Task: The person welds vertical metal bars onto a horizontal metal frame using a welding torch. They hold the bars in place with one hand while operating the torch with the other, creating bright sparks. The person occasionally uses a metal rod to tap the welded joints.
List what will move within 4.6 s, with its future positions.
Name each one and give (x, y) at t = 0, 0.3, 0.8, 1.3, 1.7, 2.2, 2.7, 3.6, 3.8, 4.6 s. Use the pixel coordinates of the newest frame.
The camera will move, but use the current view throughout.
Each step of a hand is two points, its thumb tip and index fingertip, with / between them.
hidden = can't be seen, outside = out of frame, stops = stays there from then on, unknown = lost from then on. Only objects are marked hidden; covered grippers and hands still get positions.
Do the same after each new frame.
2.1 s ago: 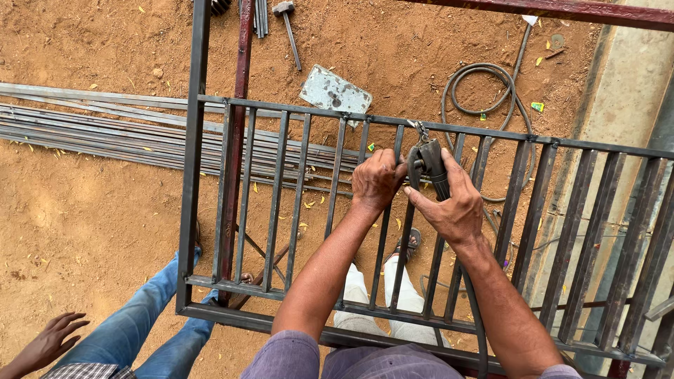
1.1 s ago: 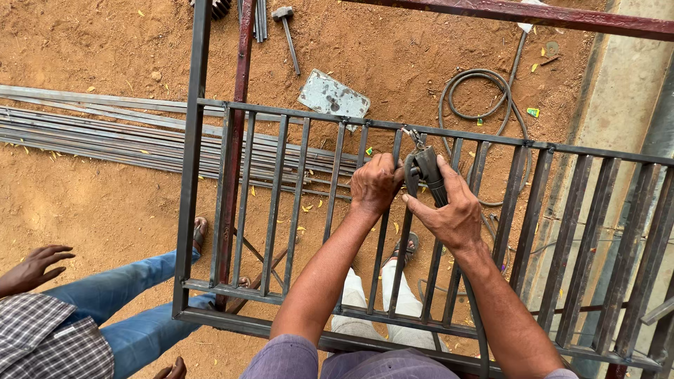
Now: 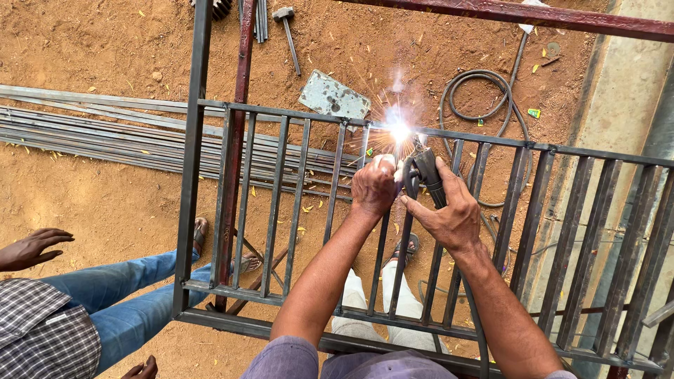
black welding electrode holder with cable: (428, 171) (427, 170) (450, 173) (478, 182) (482, 184) (469, 185) (454, 183) (447, 181) (446, 181) (454, 181)
left hand: (404, 165)/(390, 166) (401, 170)/(391, 166) (404, 168)/(390, 172) (391, 181)/(386, 184) (396, 201)/(384, 193) (416, 169)/(408, 178) (421, 169)/(409, 178) (411, 167)/(407, 176) (409, 172)/(407, 174) (420, 170)/(411, 174)
right hand: (405, 202)/(440, 160) (404, 202)/(439, 158) (421, 200)/(467, 160) (444, 206)/(491, 168) (447, 208)/(495, 170) (439, 209)/(486, 171) (426, 210)/(468, 171) (421, 210)/(459, 171) (421, 210)/(460, 171) (425, 207)/(469, 169)

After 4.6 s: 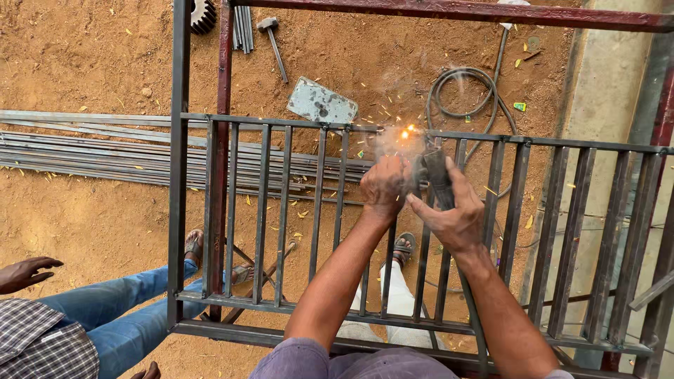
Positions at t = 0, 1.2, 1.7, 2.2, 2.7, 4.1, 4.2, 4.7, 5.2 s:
black welding electrode holder with cable: (436, 171) (590, 201) (519, 186) (479, 179) (468, 181) stops
left hand: (405, 164)/(397, 169) (396, 167)/(387, 167) (431, 172)/(416, 181) (438, 177)/(424, 185) (438, 176)/(422, 187) (437, 179)/(421, 185) (436, 179)/(422, 185) (420, 191)/(421, 186) (420, 189)/(423, 185)
right hand: (411, 199)/(449, 158) (554, 221)/(598, 188) (483, 211)/(527, 168) (451, 205)/(493, 167) (442, 209)/(481, 170) stops

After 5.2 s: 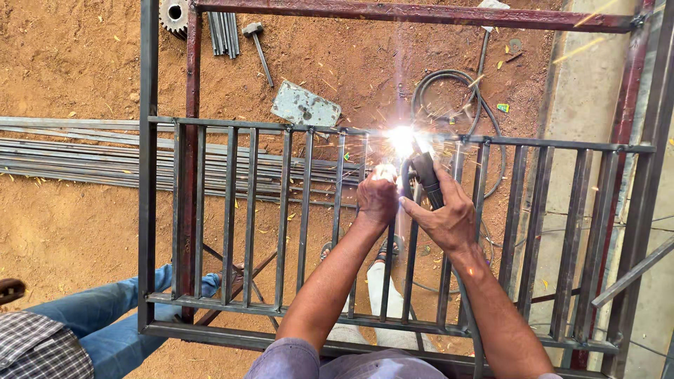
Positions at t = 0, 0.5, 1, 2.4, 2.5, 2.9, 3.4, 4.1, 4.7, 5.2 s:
black welding electrode holder with cable: (424, 174) (441, 173) (469, 181) (477, 186) (476, 185) (473, 181) (462, 176) (449, 173) (443, 173) (440, 173)
left hand: (391, 183)/(393, 179) (406, 172)/(391, 178) (402, 171)/(390, 176) (387, 185)/(383, 146) (388, 182)/(383, 143) (414, 165)/(394, 154) (415, 161)/(404, 167) (418, 158)/(405, 169) (410, 159)/(405, 168) (404, 160)/(404, 170)
right hand: (403, 202)/(438, 160) (416, 199)/(457, 158) (437, 203)/(483, 167) (442, 208)/(488, 172) (442, 207)/(488, 172) (440, 204)/(487, 168) (432, 200)/(476, 163) (421, 201)/(461, 163) (417, 200)/(457, 161) (416, 201)/(454, 163)

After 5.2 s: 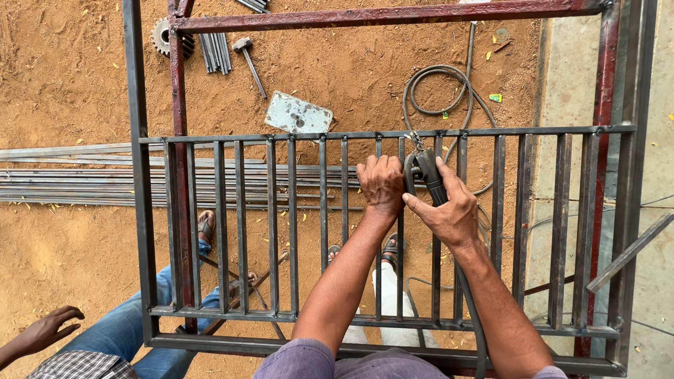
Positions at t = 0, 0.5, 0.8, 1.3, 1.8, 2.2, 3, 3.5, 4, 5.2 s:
black welding electrode holder with cable: (428, 172) (428, 171) (427, 171) (427, 171) (426, 170) (428, 172) (553, 211) (606, 269) outside outside
left hand: (394, 161)/(394, 171) (394, 161)/(394, 171) (395, 162)/(395, 170) (394, 159)/(394, 169) (404, 164)/(402, 156) (412, 167)/(395, 171) (403, 180)/(396, 190) (399, 244)/(388, 247) (378, 222)/(375, 227) (418, 264)/(405, 259)
right hand: (406, 200)/(440, 160) (406, 200)/(439, 159) (406, 200)/(439, 159) (405, 200)/(439, 159) (403, 197)/(436, 153) (407, 198)/(435, 157) (520, 229)/(559, 194) (569, 284)/(608, 253) outside/(645, 371) outside

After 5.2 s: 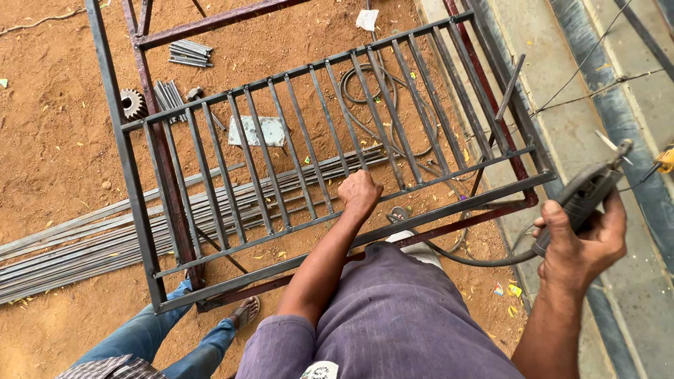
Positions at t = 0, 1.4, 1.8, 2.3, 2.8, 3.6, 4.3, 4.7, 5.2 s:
black welding electrode holder with cable: (584, 198) (485, 175) (460, 222) (375, 261) (358, 259) (352, 254) stops
left hand: (376, 186)/(366, 187) (335, 213)/(324, 214) (329, 187)/(335, 175) (343, 174)/(346, 174) (336, 178)/(340, 176) (337, 181)/(337, 180) (336, 179)/(340, 180) (336, 181)/(339, 180) (335, 184)/(340, 180)
right hand: (550, 204)/(593, 181) (481, 193)/(488, 173) (446, 236)/(464, 219) (362, 272)/(385, 260) (331, 271)/(370, 252) (324, 268)/(367, 246) stops

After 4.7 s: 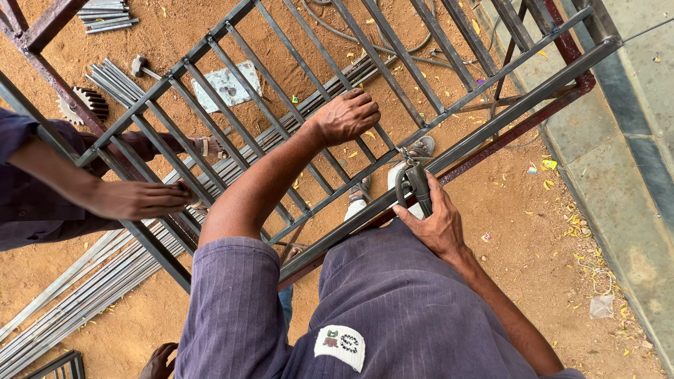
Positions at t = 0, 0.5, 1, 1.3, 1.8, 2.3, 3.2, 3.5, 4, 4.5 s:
left hand: (366, 118)/(369, 115) (366, 122)/(369, 115) (366, 124)/(375, 116) (362, 122)/(371, 116) (366, 117)/(367, 118) (366, 109)/(353, 119) (347, 122)/(351, 114) (361, 113)/(358, 112) (365, 120)/(363, 120) (368, 124)/(364, 124)

